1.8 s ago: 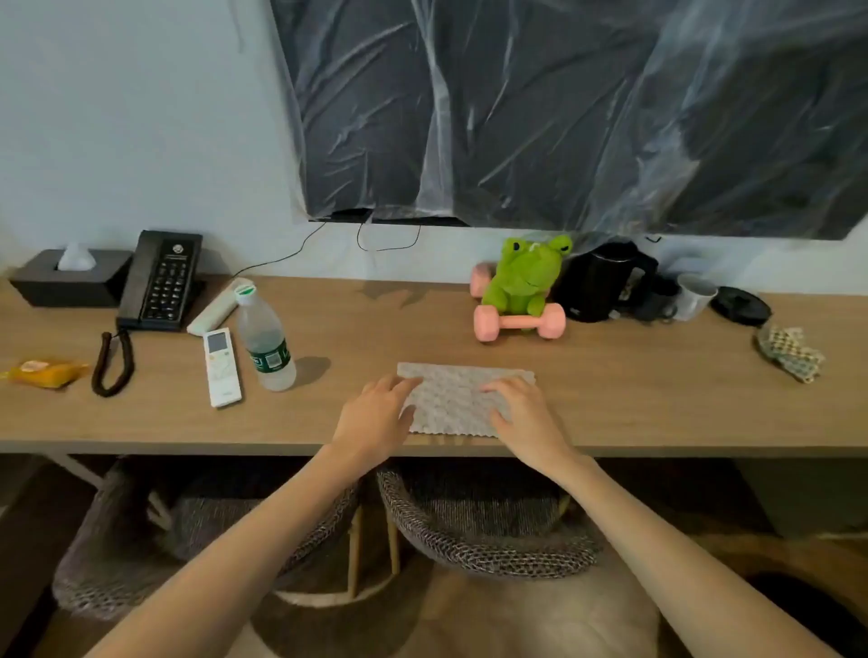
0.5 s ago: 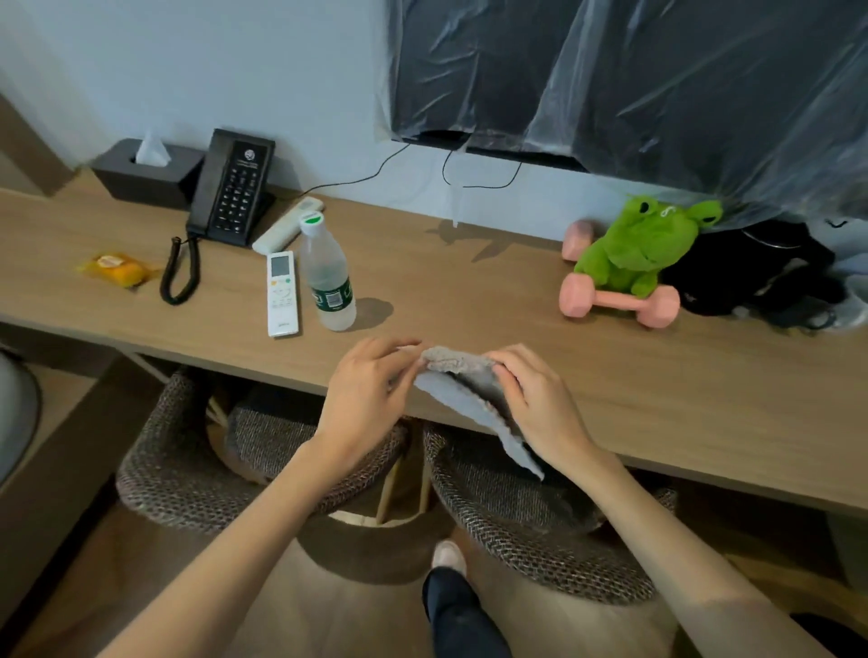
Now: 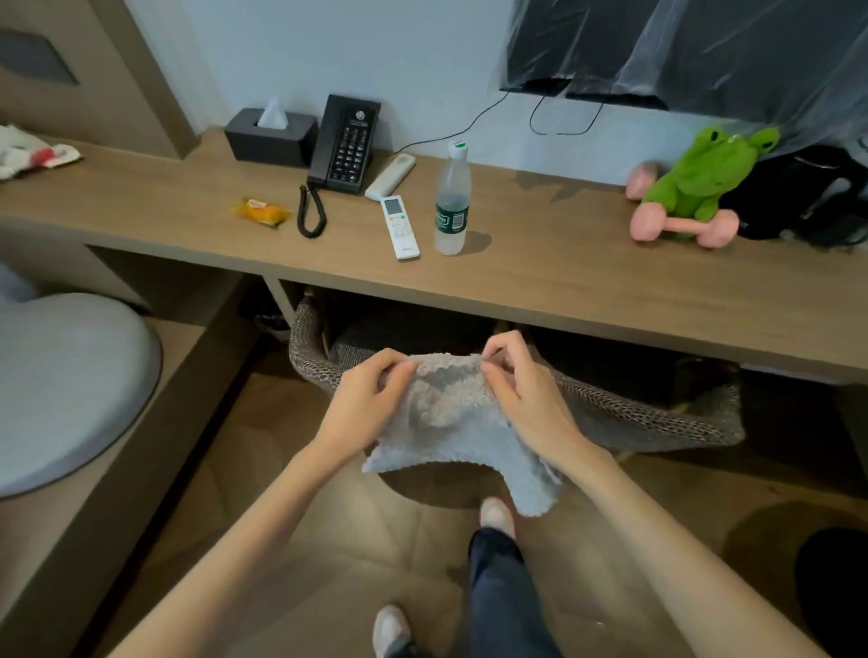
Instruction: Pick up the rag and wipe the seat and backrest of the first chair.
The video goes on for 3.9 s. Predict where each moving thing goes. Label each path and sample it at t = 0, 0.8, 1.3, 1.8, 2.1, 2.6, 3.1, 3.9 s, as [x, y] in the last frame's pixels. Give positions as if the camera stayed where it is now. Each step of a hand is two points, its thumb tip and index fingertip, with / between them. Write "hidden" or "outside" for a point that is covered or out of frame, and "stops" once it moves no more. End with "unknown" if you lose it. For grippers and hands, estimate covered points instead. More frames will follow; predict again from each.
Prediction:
light gray textured rag: [454, 418] [458, 383] [585, 439] [752, 439] [741, 433] [742, 443] [778, 547] outside
woven fabric chair with wooden arms: [631, 396] [631, 396] [631, 396] [638, 385] [628, 385] [626, 387] [632, 430] [595, 607]
left hand: [411, 362]/[419, 369] [374, 392]/[385, 368] [546, 391]/[564, 368] [649, 422]/[652, 390] [639, 426]/[635, 396] [622, 421]/[634, 398] [624, 507]/[642, 489] outside
right hand: [482, 363]/[480, 361] [479, 381]/[474, 354] [638, 437]/[645, 422] [766, 419]/[767, 415] [689, 445]/[690, 401] [686, 447]/[678, 414] [710, 553]/[691, 509] outside

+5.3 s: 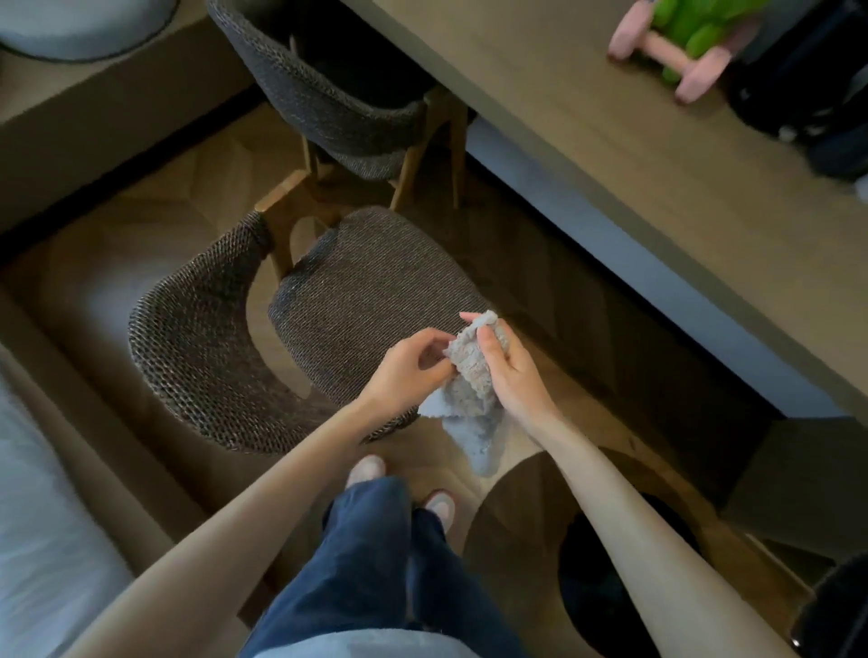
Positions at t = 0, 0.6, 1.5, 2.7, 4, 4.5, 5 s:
light gray textured rag: [469, 387] [482, 225] [393, 243] [291, 366] [290, 377] [264, 363] [286, 370]
woven fabric chair with wooden arms: [346, 319] [346, 319] [366, 318] [256, 372] [260, 362] stops
left hand: [455, 360]/[460, 345] [411, 244]/[408, 235] [427, 359]/[395, 407] [247, 492]/[200, 515] [276, 416]/[265, 415] [236, 447]/[254, 434] [238, 421]/[231, 428]
right hand: [479, 328]/[459, 314] [454, 188]/[448, 182] [353, 255]/[328, 254] [237, 382]/[220, 379] [315, 372]/[301, 372] [220, 295]/[212, 304] [253, 325]/[246, 336]

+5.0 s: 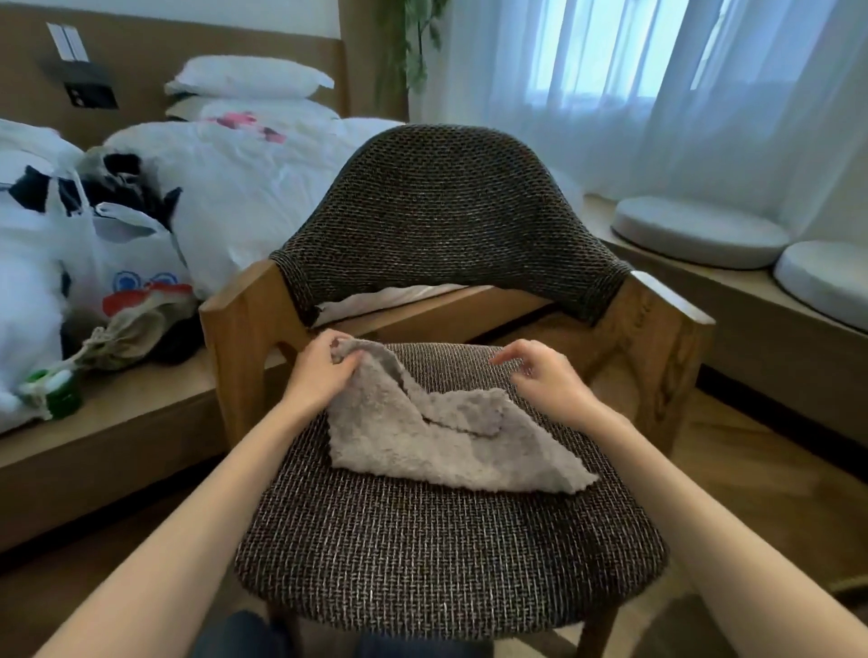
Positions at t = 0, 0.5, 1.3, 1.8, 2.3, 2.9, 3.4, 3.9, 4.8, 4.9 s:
light gray textured rag: [437, 434] [438, 412] [453, 323] [439, 425] [441, 462] [455, 490] [453, 417] [460, 356] [442, 438] [442, 438]
left hand: [363, 346]/[356, 341] [348, 314]/[357, 318] [319, 144]/[324, 138] [354, 310]/[362, 309] [337, 399]/[350, 402] [376, 447]/[382, 419] [387, 429]/[380, 426] [369, 351]/[374, 320] [359, 427]/[363, 401] [358, 425]/[360, 400]
right hand: [511, 374]/[491, 362] [509, 347]/[497, 348] [614, 163]/[610, 170] [525, 331]/[520, 328] [551, 407]/[550, 412] [527, 443]/[554, 428] [486, 299]/[492, 287] [431, 296]/[434, 297] [409, 451]/[413, 407] [408, 445]/[408, 408]

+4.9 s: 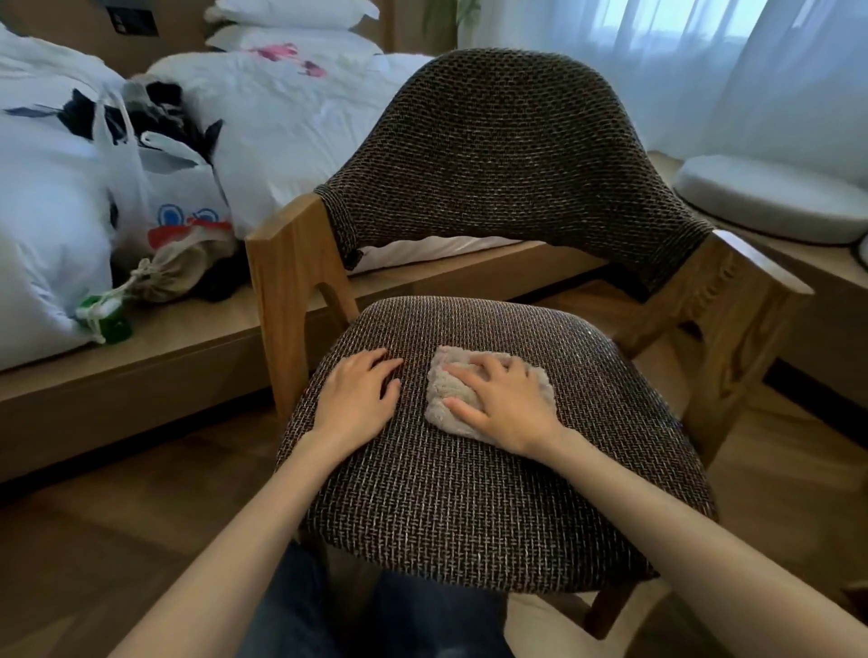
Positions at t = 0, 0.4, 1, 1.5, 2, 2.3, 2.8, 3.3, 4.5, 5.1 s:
light gray textured rag: [481, 395] [470, 349] [429, 317] [509, 326] [498, 325] [404, 304] [521, 317] [406, 307] [440, 303] [411, 308]
left hand: [397, 373]/[399, 349] [392, 340]/[391, 321] [383, 329]/[378, 312] [387, 330]/[381, 312] [384, 328]/[378, 310] [380, 327]/[372, 311] [395, 330]/[398, 312] [392, 332]/[393, 315] [378, 337]/[365, 316] [378, 363]/[361, 332]
right hand: [447, 397]/[448, 361] [453, 308]/[459, 301] [391, 310]/[398, 293] [490, 310]/[492, 293] [479, 302]/[482, 295] [383, 278]/[387, 272] [508, 298]/[512, 300] [385, 284]/[390, 283] [432, 275]/[437, 281] [397, 281]/[400, 280]

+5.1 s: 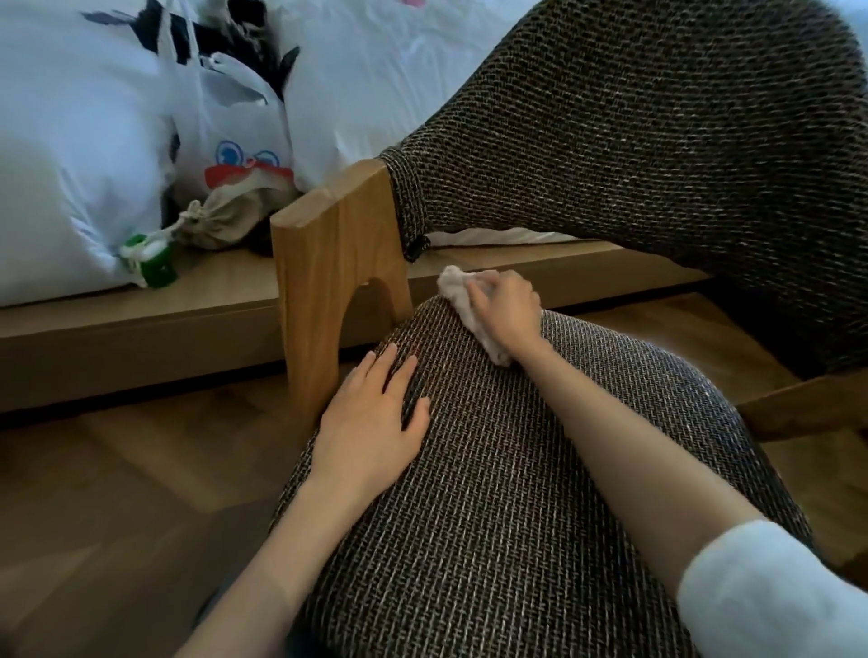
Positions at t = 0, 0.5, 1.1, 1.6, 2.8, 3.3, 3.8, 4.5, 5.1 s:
light gray textured rag: [477, 315] [461, 367] [500, 374] [702, 396] [483, 465] [736, 513] [562, 565] [490, 608] outside
left hand: [425, 394]/[410, 345] [407, 407]/[404, 377] [431, 409]/[435, 370] [485, 422]/[483, 380] [423, 462]/[421, 434] [424, 469]/[426, 435] [428, 477]/[428, 443] [423, 480]/[426, 444] [523, 531]/[525, 482]
right hand: [466, 280]/[470, 278] [445, 340]/[448, 325] [491, 337]/[492, 345] [710, 366]/[704, 376] [468, 432]/[476, 415] [758, 478]/[756, 474] [551, 531]/[552, 502] [484, 562]/[497, 529] outside

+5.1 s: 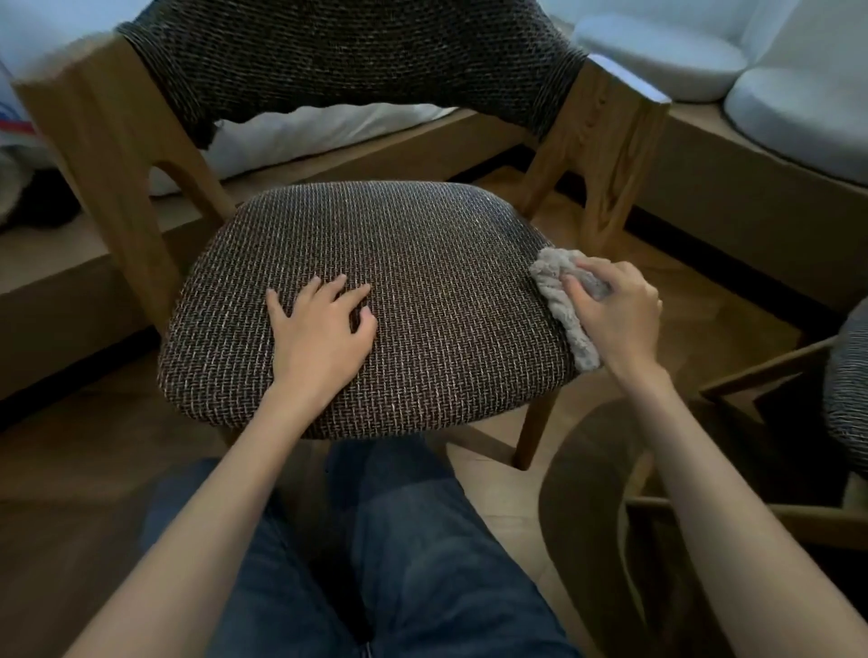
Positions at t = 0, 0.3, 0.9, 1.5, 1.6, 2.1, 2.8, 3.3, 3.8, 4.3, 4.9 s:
light gray textured rag: [570, 304] [462, 356] [177, 370] [186, 350] [192, 331] [239, 242] [198, 340] [415, 353] [324, 285] [387, 293] [385, 266]
left hand: [365, 305]/[362, 283] [355, 303]/[357, 288] [95, 365]/[52, 317] [246, 302]/[239, 262] [240, 287]/[241, 246] [274, 215]/[265, 176] [253, 298]/[237, 274] [473, 328]/[465, 302] [375, 246]/[364, 234] [359, 201]/[352, 197] [332, 246]/[349, 225]
right hand: [567, 275]/[573, 262] [455, 329]/[463, 318] [180, 299]/[161, 291] [327, 254]/[320, 236] [324, 247]/[317, 228] [330, 217]/[331, 201] [334, 266]/[327, 243] [495, 256]/[485, 241] [439, 253]/[434, 230] [411, 205]/[406, 220] [419, 180]/[430, 153]

